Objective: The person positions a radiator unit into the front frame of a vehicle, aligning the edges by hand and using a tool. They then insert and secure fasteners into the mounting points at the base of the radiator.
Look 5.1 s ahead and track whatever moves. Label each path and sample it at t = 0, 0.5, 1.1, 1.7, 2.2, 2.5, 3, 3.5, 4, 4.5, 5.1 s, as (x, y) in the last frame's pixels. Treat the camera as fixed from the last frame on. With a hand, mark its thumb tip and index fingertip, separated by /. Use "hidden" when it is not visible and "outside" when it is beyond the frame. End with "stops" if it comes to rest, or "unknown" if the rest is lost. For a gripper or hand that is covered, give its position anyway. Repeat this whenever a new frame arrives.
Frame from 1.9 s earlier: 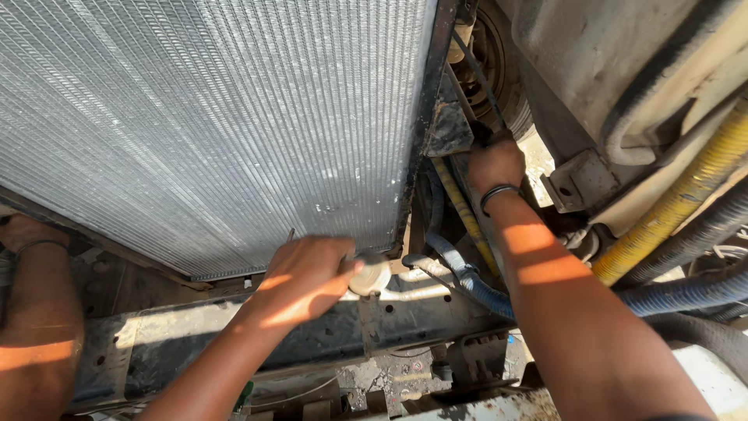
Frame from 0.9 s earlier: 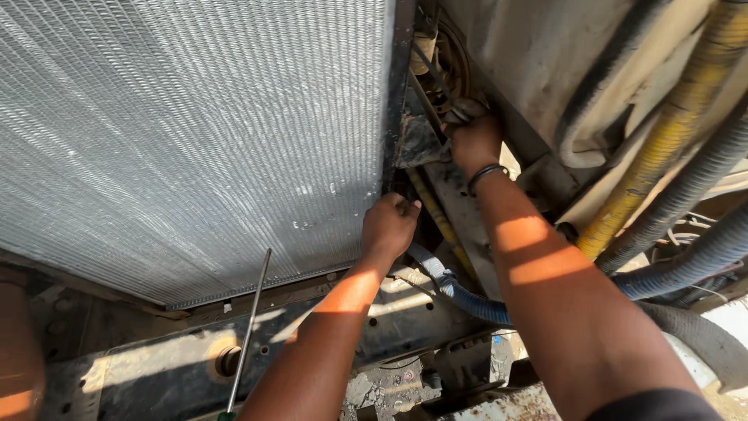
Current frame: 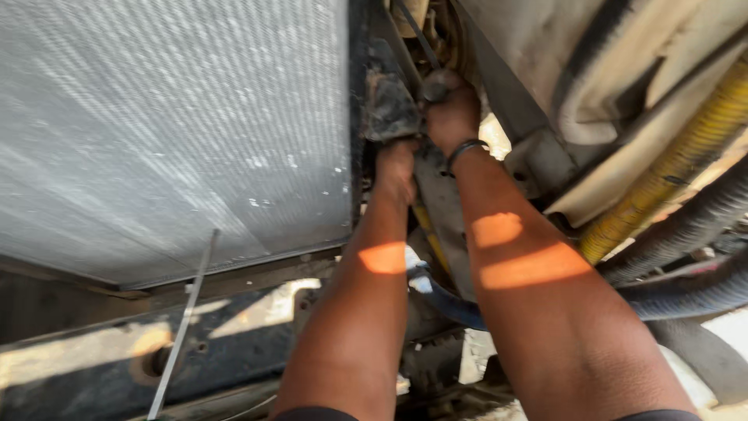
mounting bolt with large round washer: (436, 89) (434, 82) (437, 88) (429, 85) (430, 79) (433, 87) (441, 97) (436, 87) (438, 89) (459, 89) (437, 88)
left hand: (414, 141)/(412, 142) (417, 145)/(411, 148) (417, 140)/(412, 141) (415, 140)/(410, 138) (412, 141)/(409, 136) (409, 142)/(411, 133) (410, 133)/(417, 124) (409, 136)/(416, 130) (412, 139)/(419, 124) (420, 139)/(426, 128) (418, 137)/(429, 131)
right hand: (422, 106)/(426, 88) (423, 101)/(425, 85) (425, 105)/(426, 85) (424, 99)/(425, 77) (425, 94)/(421, 81) (420, 99)/(431, 78) (432, 119)/(441, 77) (428, 111)/(435, 74) (427, 104)/(441, 69) (450, 97)/(473, 71) (426, 105)/(437, 72)

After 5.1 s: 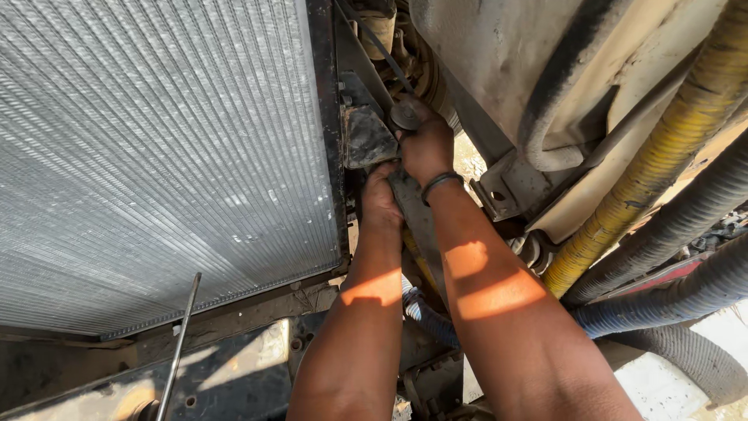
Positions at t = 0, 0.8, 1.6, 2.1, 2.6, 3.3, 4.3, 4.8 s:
mounting bolt with large round washer: (407, 115) (398, 107) (393, 108) (394, 105) (396, 104) (388, 98) hidden hidden
left hand: (394, 161)/(404, 154) (395, 161)/(398, 157) (391, 159)/(385, 154) (391, 159)/(385, 156) (392, 160)/(384, 159) (388, 147)/(372, 147) (390, 143)/(357, 175) (387, 143)/(373, 147)
right hand: (398, 132)/(406, 99) (403, 122)/(397, 101) (388, 126)/(386, 108) (384, 122)/(393, 109) (390, 113)/(404, 113) (389, 119)/(398, 108) (387, 122)/(391, 107) (392, 119)/(398, 107)

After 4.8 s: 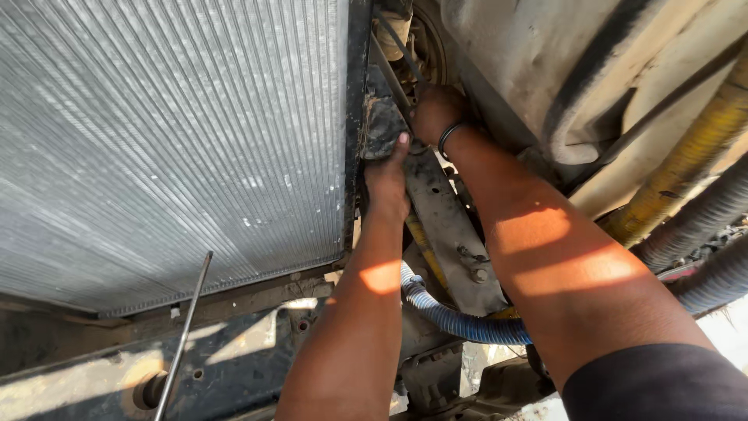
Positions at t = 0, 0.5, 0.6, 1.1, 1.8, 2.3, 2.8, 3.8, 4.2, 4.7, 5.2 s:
left hand: (407, 139)/(390, 143) (408, 167)/(409, 164) (407, 167)/(406, 165) (407, 163)/(406, 159) (405, 163)/(406, 158) (405, 166)/(401, 157) (406, 164)/(398, 157) (405, 165)/(407, 162) (404, 166)/(405, 162) (407, 169)/(406, 165) (408, 165)/(406, 158)
right hand: (413, 115)/(420, 104) (421, 121)/(422, 118) (421, 120)/(423, 118) (424, 124)/(428, 123) (419, 120)/(426, 121) (424, 120)/(431, 123) (423, 123)/(430, 125) (404, 121)/(426, 125) (411, 126)/(425, 127) (419, 121)/(430, 125) (424, 126)/(428, 128)

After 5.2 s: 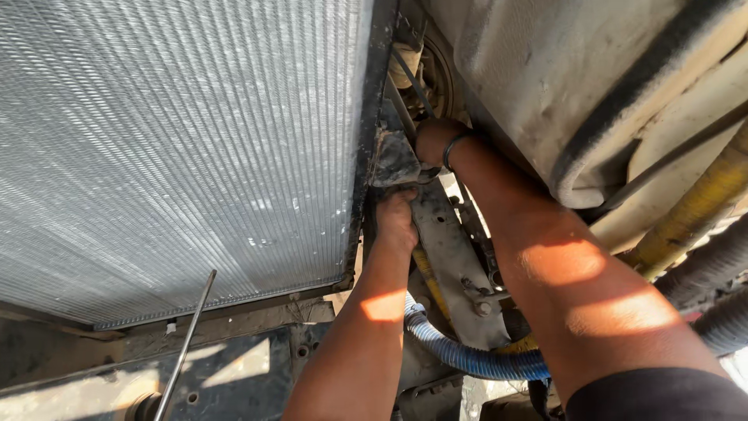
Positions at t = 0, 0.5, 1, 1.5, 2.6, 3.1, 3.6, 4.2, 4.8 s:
left hand: (415, 190)/(412, 183) (415, 192)/(413, 183) (413, 193)/(408, 180) (406, 193)/(403, 181) (415, 191)/(410, 181) (413, 191)/(413, 189) (347, 292)/(334, 284) (373, 283)/(364, 285) (398, 200)/(398, 188)

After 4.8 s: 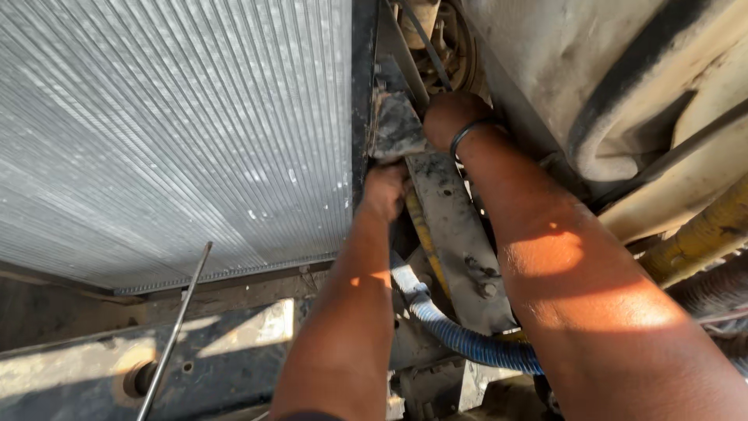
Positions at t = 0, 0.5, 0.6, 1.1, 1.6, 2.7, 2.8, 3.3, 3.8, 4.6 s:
left hand: (404, 170)/(404, 158) (407, 162)/(404, 161) (405, 157)/(403, 156) (401, 163)/(403, 164) (409, 160)/(410, 155) (391, 145)/(412, 150) (391, 144)/(411, 150) (391, 143)/(405, 155) (394, 143)/(406, 152) (397, 148)/(407, 151)
right hand: (437, 122)/(437, 124) (437, 117)/(433, 112) (439, 118)/(435, 115) (437, 114)/(434, 112) (436, 115)/(434, 112) (438, 120)/(432, 114) (437, 120)/(431, 114) (437, 120)/(434, 115) (436, 118)/(434, 114) (436, 113)/(433, 108)

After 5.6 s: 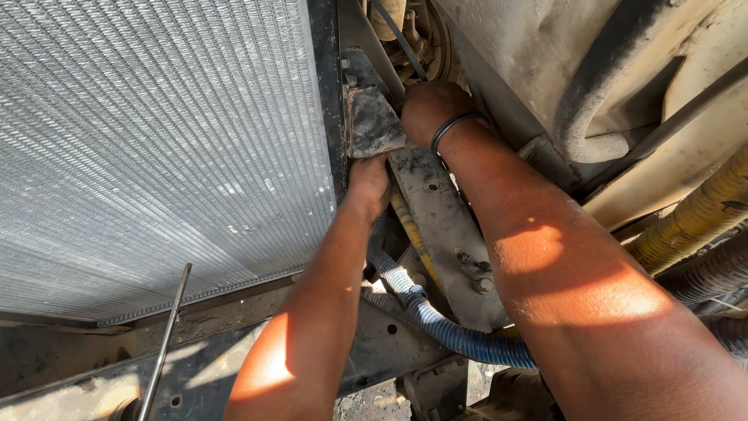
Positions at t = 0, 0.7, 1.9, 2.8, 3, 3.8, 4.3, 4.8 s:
left hand: (386, 153)/(387, 150) (387, 153)/(383, 148) (387, 166)/(393, 160) (392, 178)/(387, 158) (390, 174)/(395, 159) (388, 153)/(395, 147) (393, 153)/(399, 149) (380, 152)/(393, 157)
right hand: (417, 114)/(414, 109) (422, 120)/(420, 115) (423, 115)/(420, 111) (419, 113)/(417, 111) (422, 117)/(419, 116) (421, 110)/(415, 105) (417, 105)/(416, 105) (404, 101)/(418, 109)

